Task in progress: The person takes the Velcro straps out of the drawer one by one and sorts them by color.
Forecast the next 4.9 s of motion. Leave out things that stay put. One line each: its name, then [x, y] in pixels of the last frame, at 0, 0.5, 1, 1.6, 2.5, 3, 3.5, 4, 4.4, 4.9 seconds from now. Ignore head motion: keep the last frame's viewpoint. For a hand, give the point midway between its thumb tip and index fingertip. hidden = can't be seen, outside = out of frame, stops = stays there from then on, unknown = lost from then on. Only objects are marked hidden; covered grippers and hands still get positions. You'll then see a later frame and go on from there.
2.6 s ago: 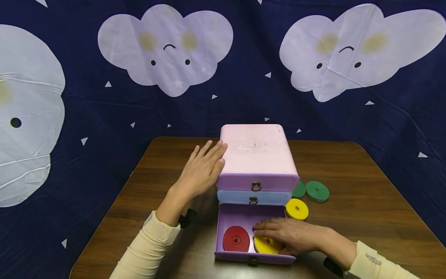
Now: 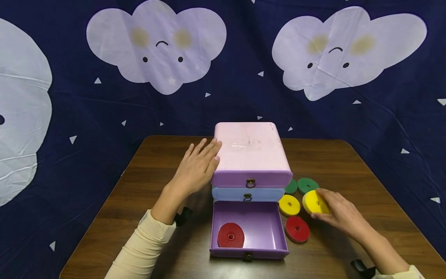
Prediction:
right hand: [315, 204] [314, 207] [314, 208] [307, 207] [246, 227] [232, 230] [228, 237] [227, 238] [228, 238] [230, 234]

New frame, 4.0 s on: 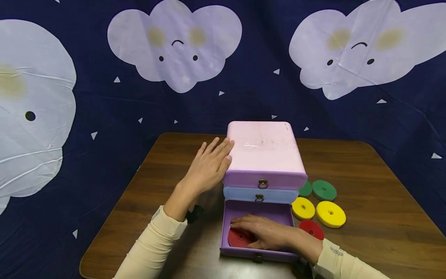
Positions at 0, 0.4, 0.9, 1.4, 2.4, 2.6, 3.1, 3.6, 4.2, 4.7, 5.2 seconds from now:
large red Velcro roll: [241, 237] [241, 236] [243, 233] [245, 227] [292, 209] [306, 208] [337, 215] [347, 228] [345, 242] stops
right hand: [237, 238] [238, 238] [241, 234] [243, 228] [293, 211] [307, 210] [338, 216] [346, 228] [343, 239] [340, 241] [345, 238]

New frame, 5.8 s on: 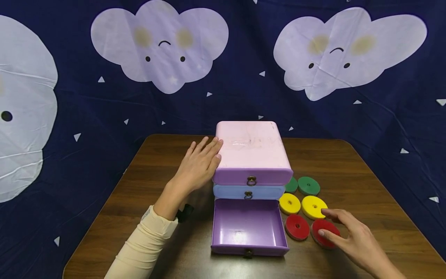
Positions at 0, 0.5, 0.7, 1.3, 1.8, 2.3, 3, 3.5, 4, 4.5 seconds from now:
purple plastic drawer: [249, 227] [249, 227] [249, 227] [249, 227] [249, 227] [248, 226] [248, 226] [248, 219] [247, 210] [247, 204]
right hand: [321, 224] [303, 240] [293, 247] [266, 265] [256, 264] [249, 265] [245, 258] [246, 241] [245, 226] [245, 215]

